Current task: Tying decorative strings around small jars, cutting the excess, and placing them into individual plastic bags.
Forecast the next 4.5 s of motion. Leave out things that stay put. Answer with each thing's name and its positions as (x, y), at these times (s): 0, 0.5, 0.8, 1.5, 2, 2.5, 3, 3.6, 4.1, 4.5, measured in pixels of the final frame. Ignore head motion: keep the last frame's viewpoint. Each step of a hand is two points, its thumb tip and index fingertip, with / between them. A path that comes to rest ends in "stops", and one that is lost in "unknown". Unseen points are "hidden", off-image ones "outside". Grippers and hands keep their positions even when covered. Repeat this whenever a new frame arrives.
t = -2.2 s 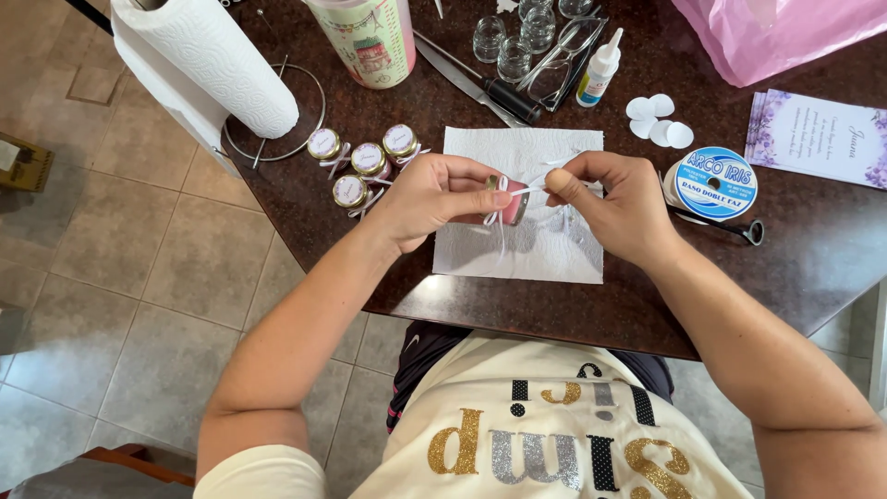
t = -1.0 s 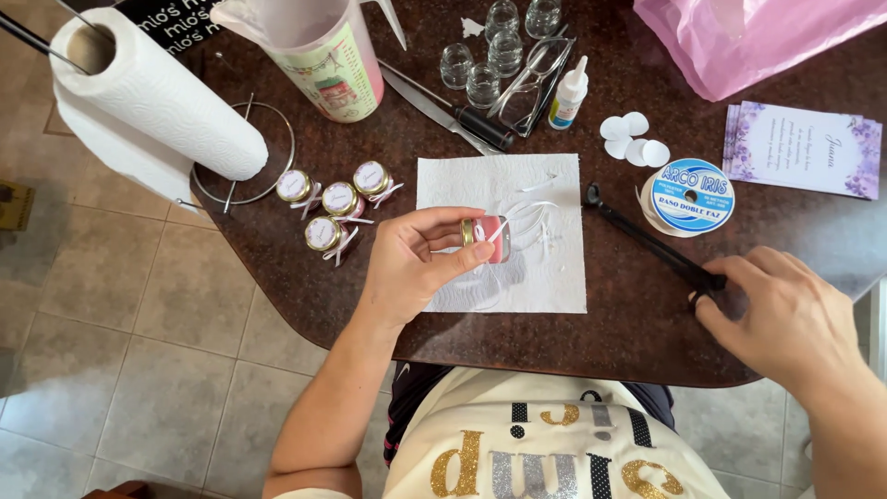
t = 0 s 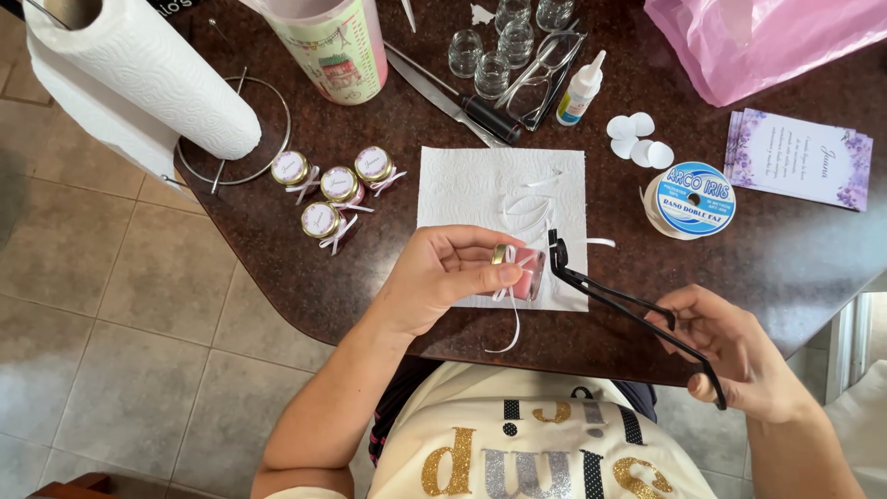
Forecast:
small pink jar with gold lid and ribbon: (518, 272) (520, 275) (525, 283) (514, 269) (513, 269) (492, 217) stops
black long-handled wick trimmer: (631, 308) (629, 316) (630, 303) (616, 319) (608, 320) (596, 354) (579, 313) stops
left hand: (517, 280)/(526, 253) (523, 278)/(524, 255) (525, 288)/(527, 264) (523, 281)/(519, 253) (523, 284)/(518, 251) (497, 227)/(483, 199) (494, 217)/(484, 195) (498, 220)/(491, 198) stops
right hand: (694, 381)/(653, 323) (692, 388)/(659, 337) (694, 372)/(660, 336) (676, 383)/(644, 354) (660, 383)/(642, 361) (655, 424)/(630, 366) (598, 386)/(637, 335) (601, 369)/(636, 340) (598, 369)/(639, 343) (608, 355)/(632, 355)

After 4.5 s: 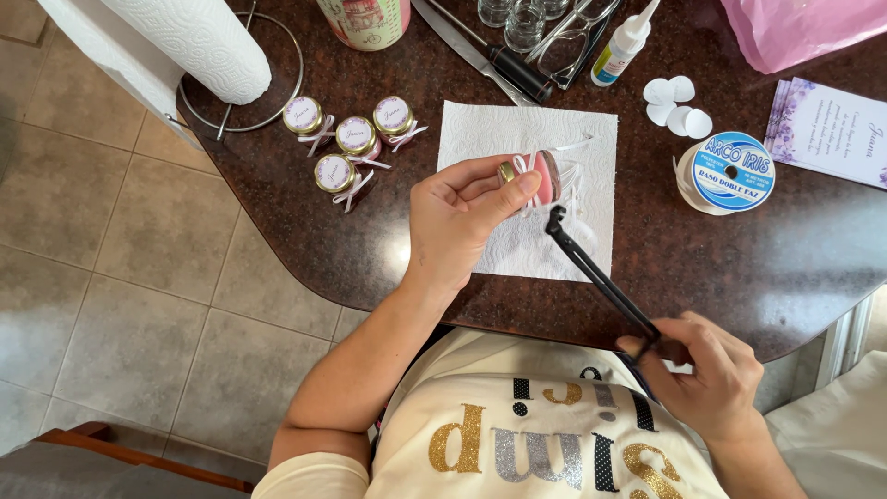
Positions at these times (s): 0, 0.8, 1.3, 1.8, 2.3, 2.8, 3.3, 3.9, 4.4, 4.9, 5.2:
small pink jar with gold lid and ribbon: (529, 179) (486, 195) (506, 219) (509, 220) (472, 183) (346, 54) (349, 79) stops
black long-handled wick trimmer: (603, 284) (616, 276) (616, 287) (609, 280) (666, 213) (648, 202) (659, 199) (659, 199) (659, 199) (630, 187) (645, 181)
pink plastic bag: (802, 25) (802, 25) (802, 25) (802, 25) (802, 25) (802, 25) (802, 25) (802, 25) outside outside outside
left hand: (531, 184)/(524, 163) (511, 212)/(494, 178) (527, 237)/(517, 204) (527, 236)/(519, 204) (485, 216)/(486, 180) (372, 91)/(350, 35) (358, 110)/(359, 63) (424, 115)/(436, 111) (482, 208)/(480, 201) (548, 235)/(545, 238) (546, 215)/(535, 223)
right hand: (628, 333)/(654, 334) (657, 341)/(654, 310) (668, 346)/(642, 315) (648, 332)/(648, 327) (681, 274)/(714, 257) (683, 248)/(706, 222) (736, 258)/(748, 220) outside outside (650, 232)/(662, 200) (655, 216)/(663, 194)

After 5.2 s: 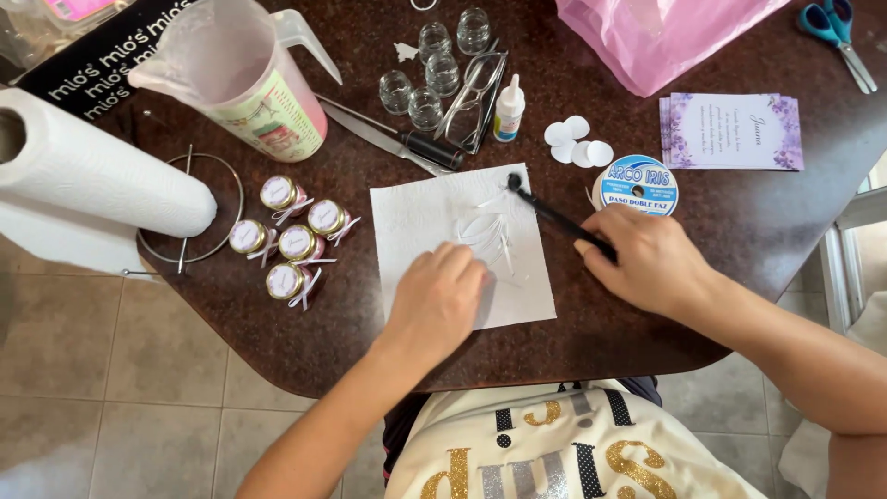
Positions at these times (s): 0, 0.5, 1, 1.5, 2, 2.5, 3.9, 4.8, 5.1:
black long-handled wick trimmer: (565, 222) (697, 170) (668, 162) (664, 166) (670, 163) (669, 170) (529, 64) (386, 46) (421, 65)
white paper towel sheet: (463, 252) (463, 252) (463, 252) (463, 252) (463, 252) (463, 252) (467, 234) (447, 155) (448, 150)
small white glue bottle: (509, 111) (509, 111) (509, 111) (509, 111) (509, 111) (509, 111) (514, 105) (385, 107) (383, 105)
eyeglasses: (471, 100) (471, 100) (485, 95) (473, 19) (411, 10) (357, 31) stops
steel table knife: (387, 143) (387, 143) (387, 143) (387, 143) (387, 143) (402, 126) (386, 89) stops
black-handled long lighter: (419, 144) (419, 144) (419, 144) (419, 144) (419, 144) (438, 134) (412, 66) stops
thin metal tool: hidden hidden hidden (478, 83) (478, 83) (486, 73) (459, 14) stops
small empty glass jar: (395, 91) (395, 91) hidden hidden hidden (395, 83) (384, 47) stops
small empty glass jar: (442, 73) (442, 73) (442, 73) (442, 73) (442, 73) (446, 62) (429, 8) stops
left hand: (484, 275)/(478, 283) (406, 172)/(445, 151) (490, 90)/(456, 122) (460, 30)/(464, 41) (375, 27)/(386, 29) (424, 148)/(488, 111) (482, 307)/(456, 208) (474, 207)/(426, 148) (474, 207)/(426, 148)
right hand: (585, 249)/(587, 228) (692, 198)/(704, 204) (664, 182)/(672, 190) (660, 190)/(667, 199) (666, 191)/(675, 195) (661, 192)/(672, 199) (513, 111)/(524, 80) (369, 84)/(375, 35) (454, 57)/(462, 67)

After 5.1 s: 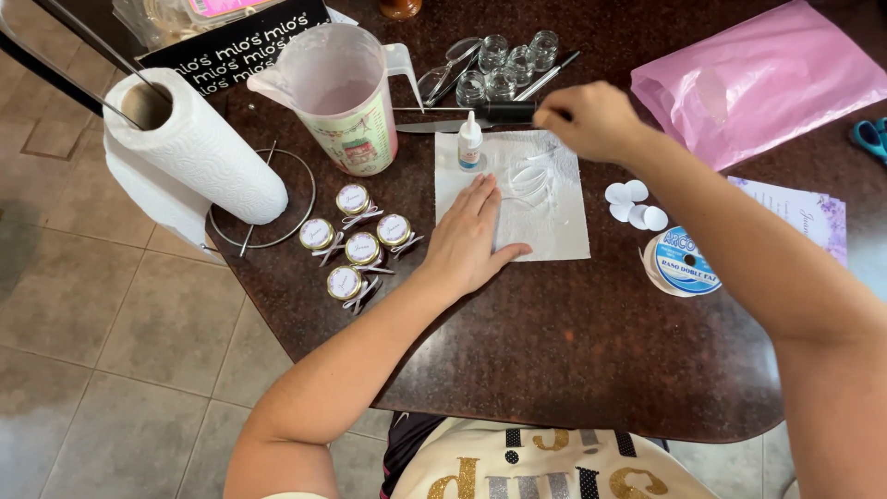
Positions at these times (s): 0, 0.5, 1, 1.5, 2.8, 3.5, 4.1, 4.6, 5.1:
black long-handled wick trimmer: (506, 114) (513, 138) stops
ribbon spool with blue label: (686, 261) (686, 261) (689, 263) (480, 206) (488, 203) stops
bunch of white round stickers: (635, 205) (635, 205) (635, 205) (635, 205) (646, 220) (535, 181) stops
stack of purple floral cards: (800, 218) (800, 218) (800, 218) (800, 218) (800, 218) (800, 218) (791, 239) outside outside
pink plastic bag: (753, 83) (753, 83) (753, 83) (753, 83) (753, 83) (753, 83) (753, 83) (770, 89) (754, 124)
left hand: (531, 248)/(495, 187) (491, 229)/(520, 202) (469, 193)/(489, 175) (474, 194)/(492, 193) (491, 212)/(510, 211) (492, 221)/(511, 222) (509, 228)/(524, 231) (517, 239)/(535, 241) (667, 186)/(690, 177)
right hand: (536, 112)/(539, 121) (586, 161)/(582, 131) (677, 289)/(685, 218) (475, 237)/(480, 182) (642, 223)/(638, 213) (685, 129)/(680, 122) (754, 260)/(750, 202) (730, 74)/(713, 86) (770, 134)/(754, 104)

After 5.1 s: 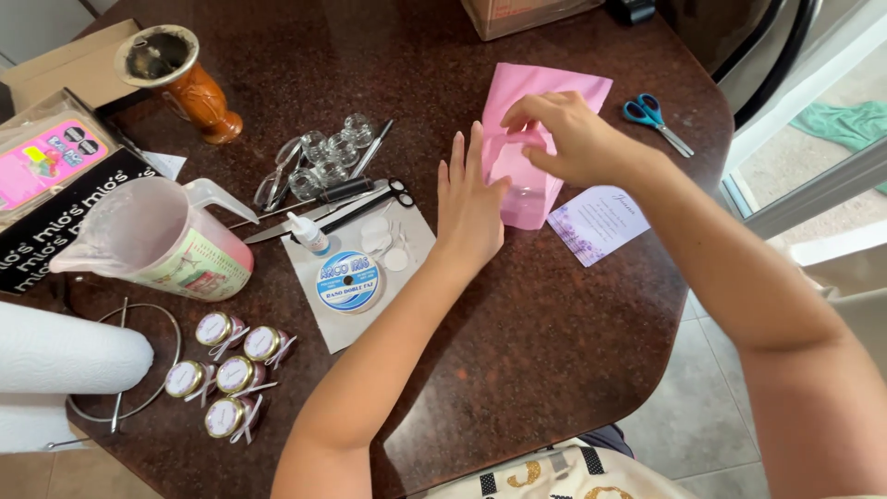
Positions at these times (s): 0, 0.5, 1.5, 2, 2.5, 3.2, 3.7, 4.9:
pink plastic bag: (541, 134) (541, 135) (536, 121) (540, 127) (539, 132) (543, 134) (487, 95) (506, 139)
left hand: (490, 210)/(505, 196) (502, 166)/(501, 167) (519, 160)/(521, 156) (504, 184)/(505, 193) (508, 186)/(514, 180) (514, 170)/(525, 160) (444, 103)/(451, 108) (457, 174)/(450, 169)
right hand: (533, 148)/(510, 130) (526, 224)/(534, 168) (556, 147)/(544, 130) (556, 145)/(551, 131) (546, 153)/(543, 139) (548, 186)/(543, 154) (593, 105)/(592, 111) (502, 199)/(524, 167)

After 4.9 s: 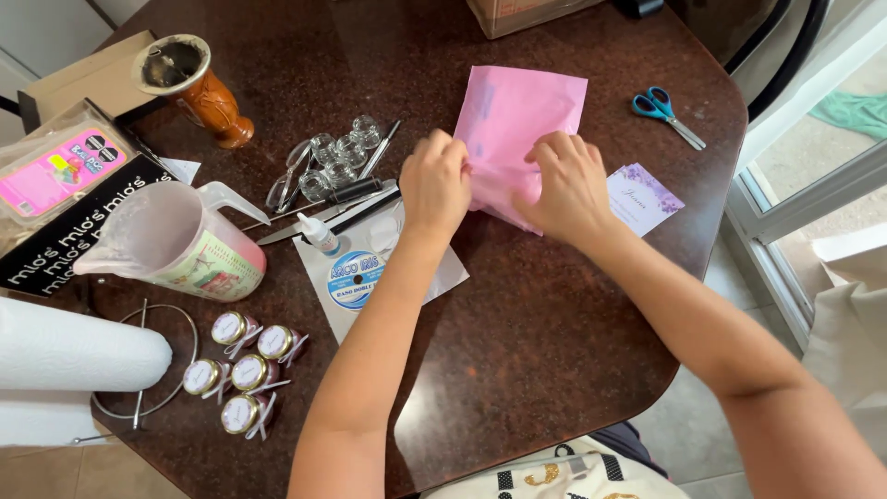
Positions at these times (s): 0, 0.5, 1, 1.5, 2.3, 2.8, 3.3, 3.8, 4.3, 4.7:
pink plastic bag: (516, 136) (516, 153) (519, 146) (521, 141) (529, 149) (518, 140) (521, 160) (518, 167) (518, 164) (523, 161)
pack of clear cellophane bags: hidden hidden hidden hidden hidden hidden (532, 237) (529, 326) (532, 333) (532, 333)
left hand: (467, 172)/(460, 167) (496, 157)/(506, 153) (500, 161)/(515, 158) (500, 176)/(534, 155) (487, 176)/(525, 155) (496, 168)/(521, 146) (486, 180)/(515, 185) (481, 217)/(507, 224) (508, 186)/(531, 170) (510, 186)/(533, 170)
right hand: (513, 196)/(534, 164) (553, 174)/(548, 177) (547, 184)/(545, 178) (547, 151)/(545, 166) (508, 184)/(498, 145) (508, 185)/(514, 155) (539, 289)/(531, 268) (551, 431)/(535, 404) (529, 242)/(512, 214) (531, 200)/(525, 181)

